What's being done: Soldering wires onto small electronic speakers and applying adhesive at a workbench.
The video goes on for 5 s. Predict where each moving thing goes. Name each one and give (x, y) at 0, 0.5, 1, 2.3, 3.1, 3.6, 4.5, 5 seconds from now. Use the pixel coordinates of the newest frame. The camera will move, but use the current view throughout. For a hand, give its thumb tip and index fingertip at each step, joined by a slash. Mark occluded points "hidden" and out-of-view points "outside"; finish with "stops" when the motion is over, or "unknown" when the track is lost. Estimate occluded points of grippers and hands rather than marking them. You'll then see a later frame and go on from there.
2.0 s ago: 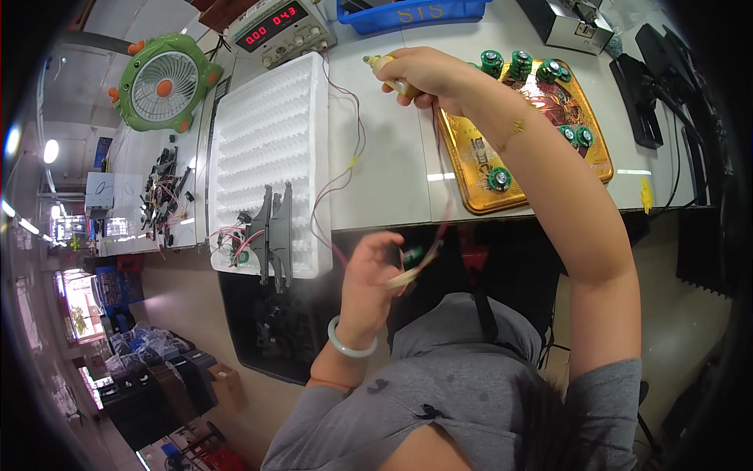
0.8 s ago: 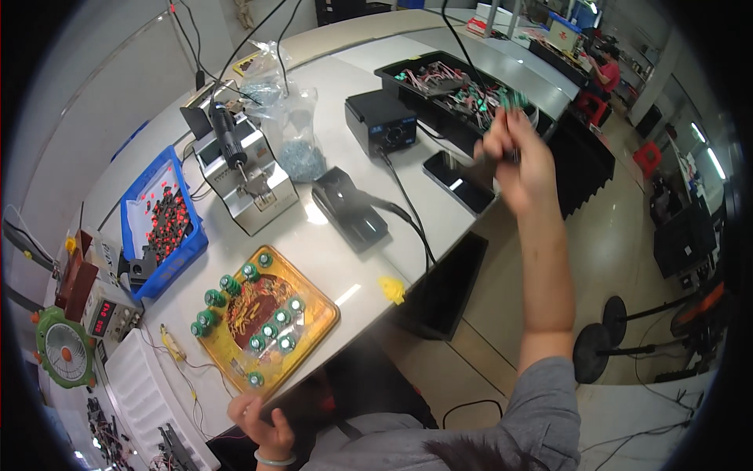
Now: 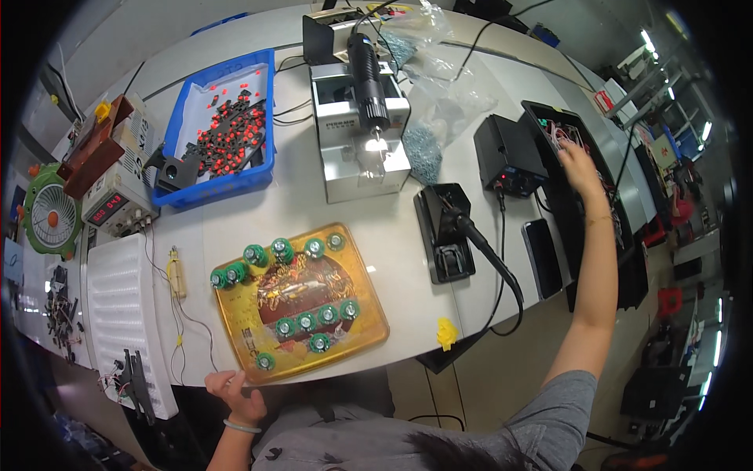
black plastic part with wired circuit board: (140, 383) (140, 383) (140, 383) (66, 358) (106, 353) (108, 366) (107, 354) (106, 349)
small round green speaker: hidden hidden hidden (100, 390) (116, 359) (124, 390) hidden hidden
left hand: (260, 394)/(242, 376) outside unknown
right hand: (563, 155)/(564, 148) (658, 344)/(642, 308) unknown

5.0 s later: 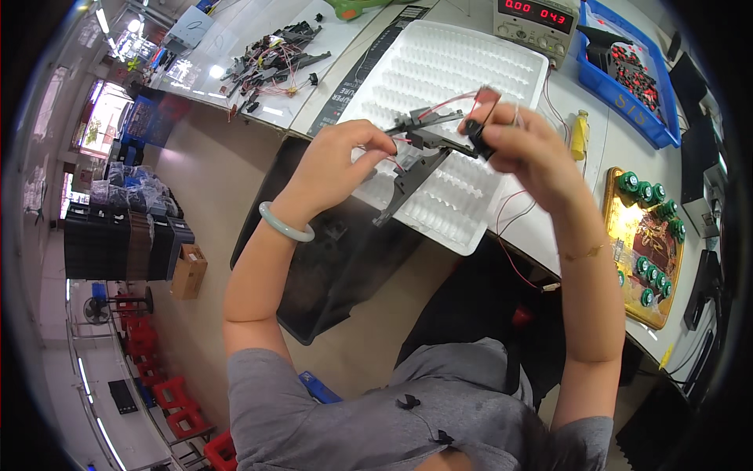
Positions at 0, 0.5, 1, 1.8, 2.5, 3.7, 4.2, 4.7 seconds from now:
yellow taped battery tester: (579, 137) (579, 137) (579, 137) (579, 137) (628, 229) (549, 358) (547, 355) (528, 360)
black plastic part with wired circuit board: (441, 118) (556, 143) (515, 324) (506, 318) (493, 294) (518, 299) (524, 300) (526, 306)
small round green speaker: hidden (592, 278) (555, 375) (548, 341) (537, 285) (544, 287) (548, 296) (555, 311)
left hand: (382, 154)/(386, 146) (471, 215)/(504, 178) (524, 311)/(550, 279) (507, 375)/(529, 325) (495, 342)/(505, 273) (514, 357)/(528, 332) (515, 354)/(526, 328) (522, 332)/(518, 321)
right hand: (484, 136)/(466, 131) (552, 308)/(538, 251) (541, 387)/(538, 371) (549, 357)/(533, 326) (645, 215)/(610, 196) (552, 350)/(538, 362) (549, 357)/(539, 357) (519, 377)/(528, 350)

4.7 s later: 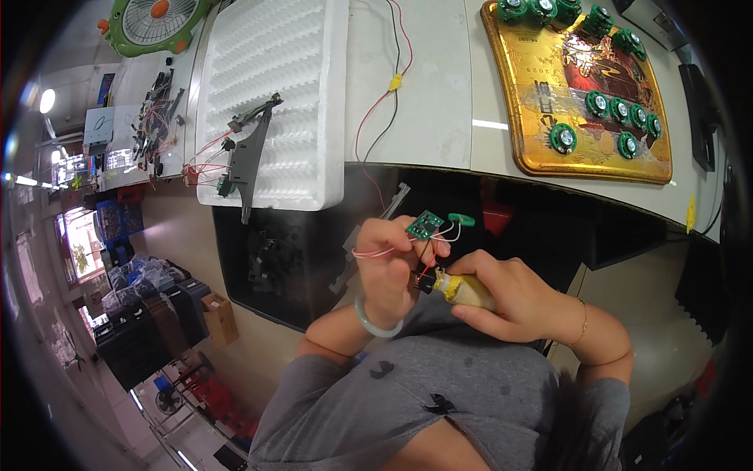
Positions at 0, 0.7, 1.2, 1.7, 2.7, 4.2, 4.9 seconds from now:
yellow taped battery tester: (465, 290) (464, 289) (467, 289) (481, 283) (392, 63) stops
black plastic part with wired circuit board: (406, 232) (396, 231) (401, 237) (404, 232) (428, 300) (542, 233) (536, 223)
small round green speaker: (461, 219) (446, 205) (451, 215) (458, 236) (474, 282) (588, 140) (587, 137)
left hand: (409, 269)/(415, 251) (417, 233)/(396, 252) (425, 246)/(404, 255) (432, 291)/(406, 265) (449, 351)/(425, 341) (565, 260)/(579, 243) (554, 257)/(571, 230)
right hand: (461, 315)/(460, 276) (458, 313)/(458, 278) (461, 311)/(460, 275) (473, 285)/(464, 289) (507, 302)/(481, 257) (600, 153)/(603, 157) (598, 154)/(596, 132)

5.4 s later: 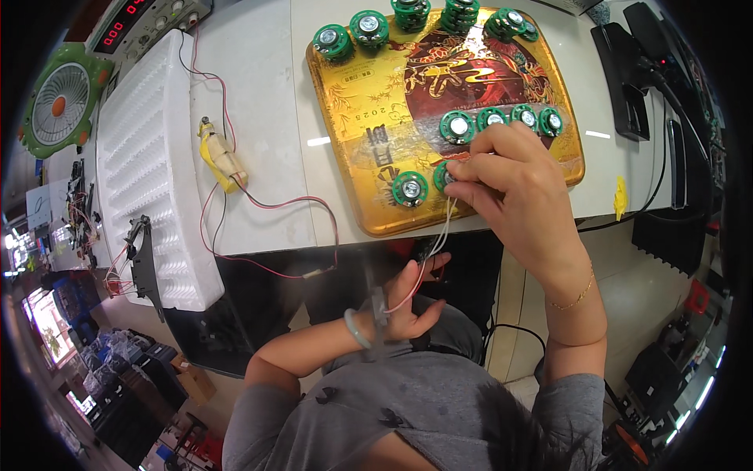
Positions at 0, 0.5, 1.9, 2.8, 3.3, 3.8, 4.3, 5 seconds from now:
black plastic part with wired circuit board: (394, 300) (457, 243) (451, 205) hidden hidden hidden hidden hidden
black soldering iron: (657, 80) (657, 80) (592, 180) (539, 193) (534, 192) (525, 192) (524, 193) (531, 191)
left hand: (439, 306)/(428, 265) (432, 315)/(443, 299) (436, 223)/(443, 217) stops
right hand: (466, 188)/(471, 176) (663, 124)/(657, 118) (623, 211)/(609, 172) (599, 241)/(581, 191) (598, 246)/(581, 189) (597, 239)/(578, 189) (594, 241)/(579, 193) (599, 240)/(582, 199)

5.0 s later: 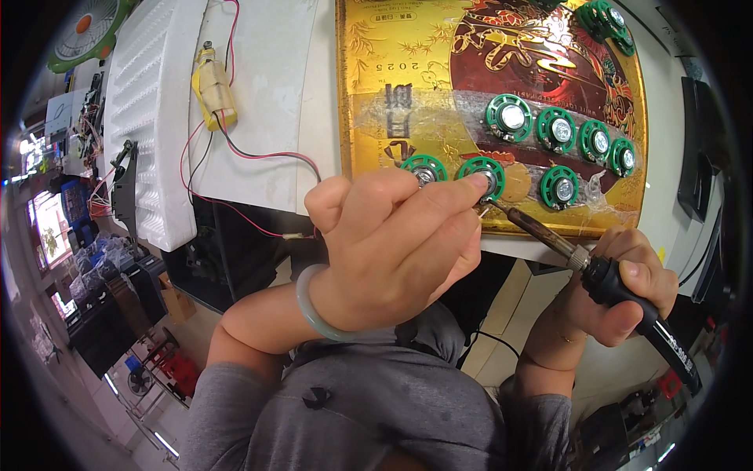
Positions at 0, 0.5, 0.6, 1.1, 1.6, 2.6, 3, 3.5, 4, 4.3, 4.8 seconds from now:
black plastic part with wired circuit board: hidden (458, 229) (456, 229) (436, 251) (459, 220) (473, 218) (461, 221) (402, 264) (379, 281) (372, 275) (379, 273)
black soldering iron: (597, 273) (606, 281) (607, 284) (600, 286) (585, 281) (584, 283) (589, 286) (632, 178) (512, 132) (522, 135) (518, 128)
left hand: (442, 222)/(455, 229) (425, 242)/(432, 251) (421, 245)/(428, 251) (424, 266)/(430, 259) (436, 242)/(442, 229) (441, 228)/(448, 236) (439, 228)/(444, 233) (394, 272)/(385, 272) (368, 286)/(360, 287) (365, 280)/(353, 281) (372, 279)/(359, 280)
right hand: (628, 337)/(629, 272) (641, 338)/(636, 280) (639, 343)/(635, 285) (626, 363)/(633, 284) (612, 352)/(620, 277) (592, 377)/(610, 278) (609, 373)/(621, 282) (579, 229)/(589, 213) (506, 197)/(511, 187) (516, 198)/(503, 179) (502, 201)/(510, 180)

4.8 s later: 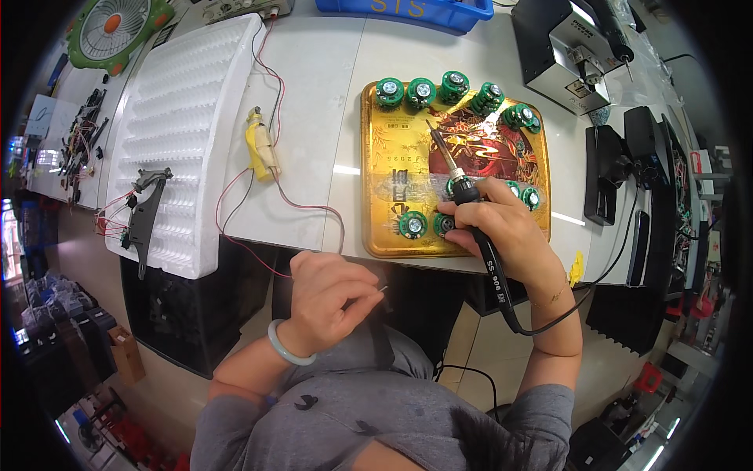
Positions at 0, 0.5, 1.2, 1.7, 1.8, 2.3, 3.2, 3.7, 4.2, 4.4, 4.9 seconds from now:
black plastic part with wired circuit board: (382, 291) (389, 267) (386, 280) (400, 292) (400, 293) (391, 312) (395, 308) (414, 311) (388, 254) (388, 249) (374, 272)
small round green speaker: (445, 224) (507, 198) hidden hidden hidden hidden hidden hidden hidden hidden hidden
black soldering iron: (465, 192) (544, 177) (592, 142) (462, 278) (458, 279) (481, 269) (495, 279) (495, 289) (544, 254) (532, 252) (503, 268)
left hand: (375, 298)/(370, 295) (384, 274)/(378, 276) (382, 287)/(377, 286) (399, 302)/(394, 299) (395, 304)/(391, 299) (400, 330)/(393, 290) (400, 327)/(372, 302) (405, 317)/(402, 308) (381, 258)/(379, 250) (376, 253)/(374, 247) (383, 261)/(377, 262)
right hand: (457, 237)/(462, 221) (504, 206)/(532, 199) (563, 162)/(582, 154) (393, 320)/(440, 320) (391, 315)/(438, 316) (407, 308)/(466, 299) (418, 308)/(474, 306) (417, 311)/(471, 313) (546, 331)/(562, 256) (544, 300)/(549, 240) (538, 310)/(524, 268)

